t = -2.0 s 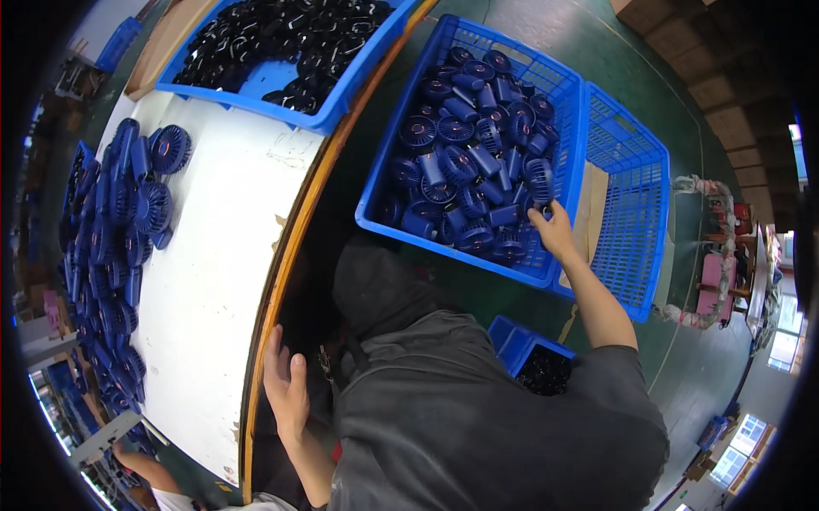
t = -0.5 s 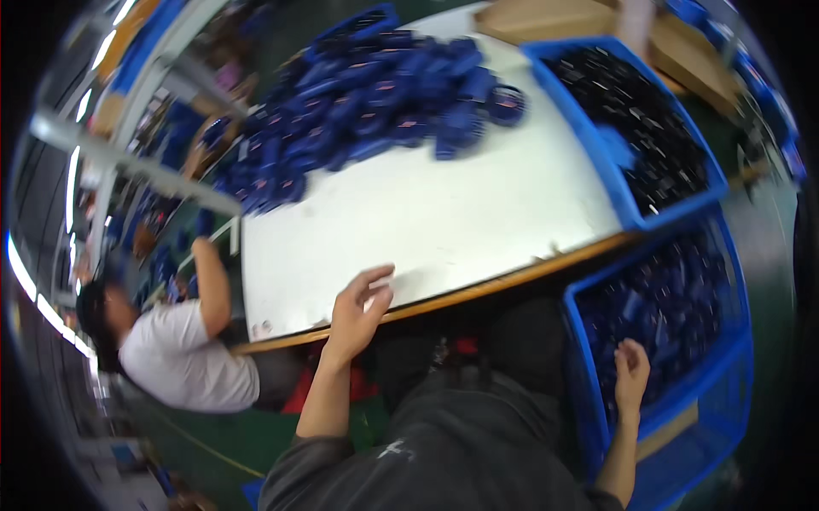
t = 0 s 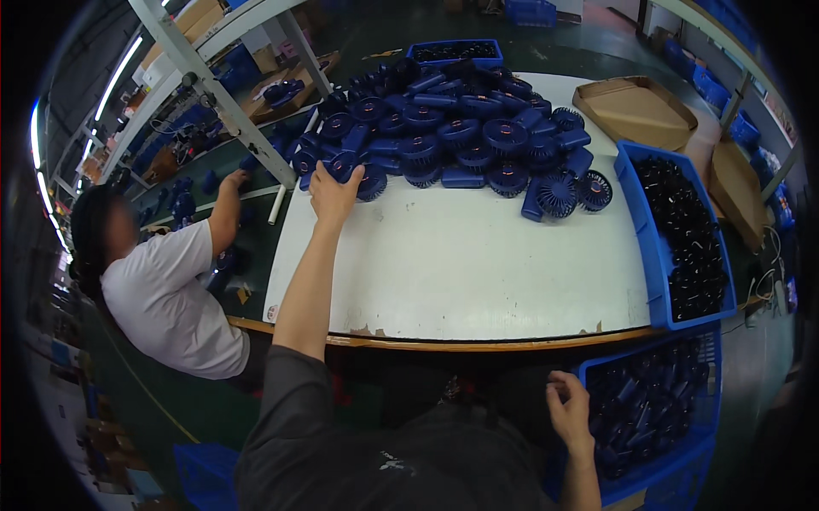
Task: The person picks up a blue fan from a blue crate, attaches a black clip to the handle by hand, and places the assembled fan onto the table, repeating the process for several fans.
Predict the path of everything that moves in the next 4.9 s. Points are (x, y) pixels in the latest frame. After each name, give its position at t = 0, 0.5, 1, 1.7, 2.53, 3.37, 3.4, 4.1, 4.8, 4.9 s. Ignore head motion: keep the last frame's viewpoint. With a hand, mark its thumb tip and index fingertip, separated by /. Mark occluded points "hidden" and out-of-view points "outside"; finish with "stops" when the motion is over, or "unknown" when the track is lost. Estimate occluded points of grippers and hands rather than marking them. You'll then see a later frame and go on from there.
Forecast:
blue handheld fan: (343, 164) (390, 243) (466, 352) (482, 329) (458, 301) (459, 308) (463, 306) (677, 399) hidden hidden
blue handheld fan: (366, 184) (366, 184) (366, 184) (366, 184) (366, 184) (366, 184) (366, 184) (361, 185) (481, 322) (490, 322)
left hand: (361, 169)/(317, 163) (360, 235)/(387, 219) (443, 313)/(483, 322) (492, 394)/(508, 371) (498, 337)/(500, 319) (470, 317)/(493, 315) (478, 322)/(495, 316) (345, 203)/(339, 176) (471, 303)/(475, 285) (479, 290)/(507, 305)
right hand: (551, 389)/(554, 376) (501, 352)/(526, 307) (456, 401)/(468, 380) (681, 254)/(680, 255) (507, 351)/(515, 335) (466, 357)/(477, 310) (465, 358)/(481, 312) (669, 415)/(681, 414) (468, 368)/(485, 343) (465, 366)/(482, 350)

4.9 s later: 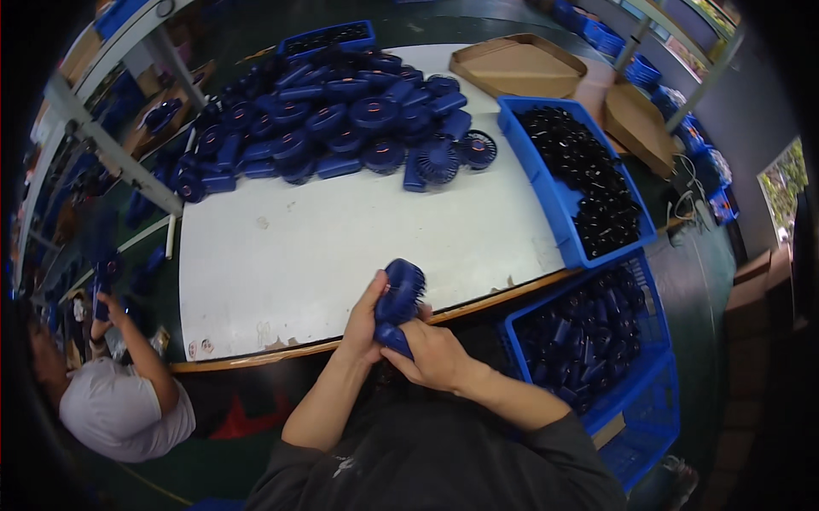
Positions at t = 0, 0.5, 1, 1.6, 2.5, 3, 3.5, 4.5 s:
blue handheld fan: (399, 304) (397, 280) (385, 286) (378, 284) (374, 297) (437, 290) (621, 334) hidden
blue handheld fan: hidden hidden hidden (243, 213) (243, 213) (243, 213) (244, 211) (423, 285)
black clip: hidden hidden hidden (593, 173) (384, 301) hidden hidden hidden
left hand: (379, 276)/(411, 283) (420, 340)/(424, 317) (421, 337)/(419, 320) (428, 323)/(430, 304) (386, 312)/(420, 316) (475, 333)/(424, 257) (246, 206)/(211, 208) (434, 323)/(452, 294)
right hand: (386, 354)/(398, 334) (575, 195)/(581, 189) (575, 190)/(575, 186) (589, 182)/(586, 161) (404, 315)/(390, 292) (429, 332)/(440, 303) (614, 346)/(630, 344) (481, 283)/(482, 280)

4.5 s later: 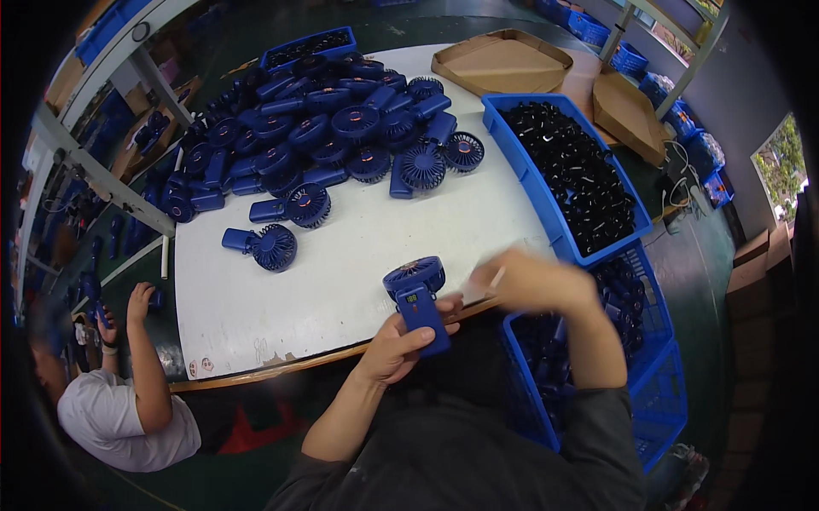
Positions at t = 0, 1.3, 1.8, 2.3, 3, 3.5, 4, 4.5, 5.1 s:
blue handheld fan: (417, 294) (345, 299) (366, 320) (516, 311) hidden hidden hidden hidden hidden
blue handheld fan: (265, 245) (265, 245) (265, 245) (265, 245) (362, 306) (379, 326) (367, 297) (373, 299) (366, 290)
black clip: (495, 278) (411, 314) hidden hidden hidden hidden hidden hidden hidden
black clip: hidden hidden hidden hidden hidden hidden hidden (527, 200) (410, 326)
black clip: hidden hidden hidden hidden hidden hidden hidden (500, 219) (350, 209)
left hand: (430, 332)/(448, 300) (406, 317)/(401, 299) (371, 311)/(418, 320) (322, 259)/(312, 212) (386, 333)/(377, 304) (356, 307)/(377, 293) (408, 350)/(407, 326) (429, 331)/(424, 322) (408, 312)/(408, 302)
right hand: (477, 288)/(478, 284) (424, 323)/(416, 310) (403, 332)/(380, 308) (490, 343)/(495, 311) (480, 349)/(477, 323) (393, 381)/(401, 358) (572, 197)/(568, 191) (541, 200)/(539, 189) (425, 329)/(413, 304)

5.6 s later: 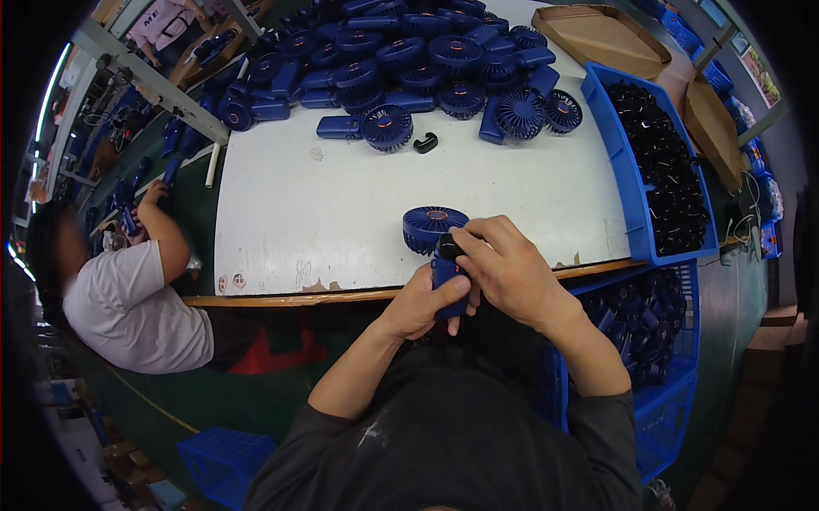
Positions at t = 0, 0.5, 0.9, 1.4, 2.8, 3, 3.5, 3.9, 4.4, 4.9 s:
blue handheld fan: (439, 248) (520, 251) (638, 338) (672, 344) hidden hidden hidden hidden hidden hidden
blue handheld fan: (376, 128) (376, 128) (371, 133) (333, 183) (359, 247) (389, 244) (403, 251) (547, 292) (664, 348) (662, 335)
blue handheld fan: hidden hidden hidden hidden hidden hidden hidden (261, 174) (269, 169) (300, 231)
black clip: (425, 142) (425, 142) (425, 142) (425, 142) (428, 169) (399, 257) hidden hidden hidden hidden
left hand: (468, 281)/(480, 281) (527, 299)/(496, 218) (353, 152)/(352, 118) (349, 208)/(338, 187) (396, 290)/(399, 268) (424, 290)/(431, 274) (400, 253)/(433, 252) (395, 214)/(364, 158) (280, 179)/(264, 165) (287, 254)/(267, 196)
right hand: (463, 267)/(459, 234) (475, 297)/(487, 262) (626, 334)/(626, 335) (665, 353)/(676, 359) (436, 188)/(434, 177) (416, 270)/(410, 251) (424, 303)/(413, 251) (517, 333)/(514, 297) (663, 356)/(649, 360) (646, 340)/(647, 336)

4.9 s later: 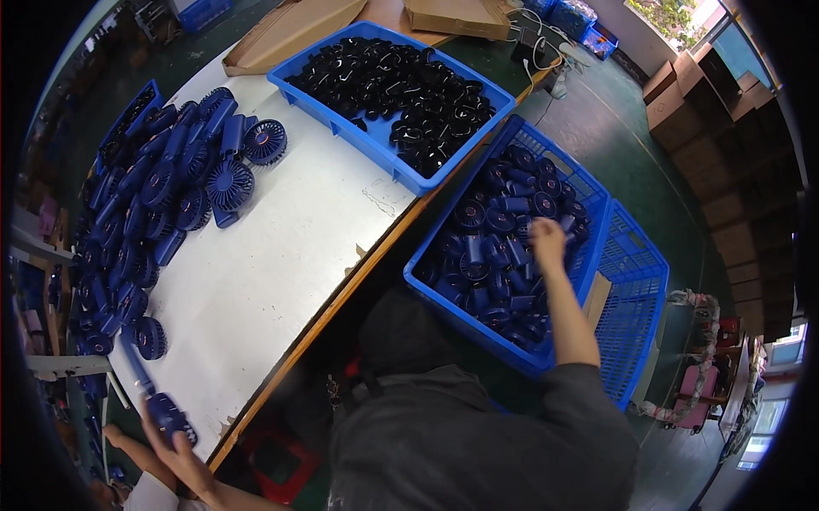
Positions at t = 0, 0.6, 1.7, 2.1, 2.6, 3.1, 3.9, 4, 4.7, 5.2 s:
blue handheld fan: (162, 411) (292, 370) (242, 346) (258, 349) (257, 352) (340, 327) hidden hidden hidden hidden
blue handheld fan: (147, 336) (147, 336) (147, 336) (147, 336) (147, 336) (147, 336) (149, 360) (151, 362) (286, 383) (237, 352)
black clip: hidden hidden (308, 241) (300, 366) hidden hidden hidden hidden hidden hidden
left hand: (175, 427)/(144, 398) (275, 364)/(261, 336) (294, 351)/(288, 332) (300, 370)/(298, 348) (269, 356)/(313, 327) (395, 357)/(314, 300) (165, 352)/(134, 363) (165, 357)/(134, 370) (249, 356)/(277, 321) (315, 381)/(303, 361)
right hand: (534, 224)/(533, 220) (341, 382)/(344, 376) (313, 245)/(298, 221) (319, 366)/(297, 351) (312, 380)/(278, 352) (363, 352)/(360, 320) (425, 317)/(424, 302) (417, 323)/(415, 308) (328, 416)/(322, 389) (413, 123)/(408, 119)

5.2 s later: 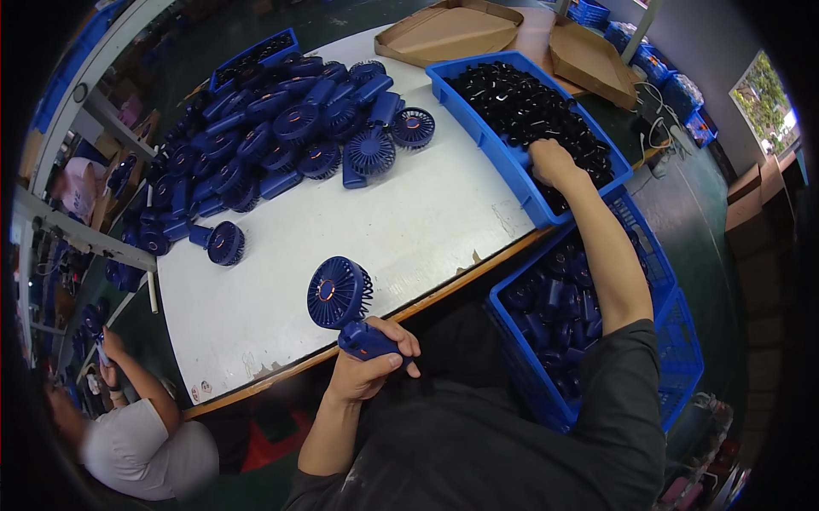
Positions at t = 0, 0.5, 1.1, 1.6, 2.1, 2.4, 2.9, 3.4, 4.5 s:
blue handheld fan: (348, 308) (330, 294) (342, 302) (331, 311) (494, 291) (529, 301) stops
blue handheld fan: hidden hidden (190, 283) (190, 283) (190, 283) (192, 282) (258, 344) (382, 332) (348, 306)
black clip: hidden (405, 264) (367, 314) hidden hidden hidden hidden hidden hidden
left hand: (400, 361)/(397, 338) (399, 315)/(389, 302) (392, 337)/(391, 323) (356, 318)/(383, 307) (224, 271)/(192, 258) (187, 284)/(167, 292) (221, 340)/(200, 310) (350, 327)/(405, 303) (386, 337)/(381, 316)
right hand: (538, 162)/(533, 157) (422, 255)/(413, 245) (381, 322)/(372, 307) (376, 351)/(360, 307) (491, 331)/(496, 315) (532, 327)/(543, 303) (469, 335)/(472, 302) (394, 382)/(397, 356) (506, 149)/(503, 146)

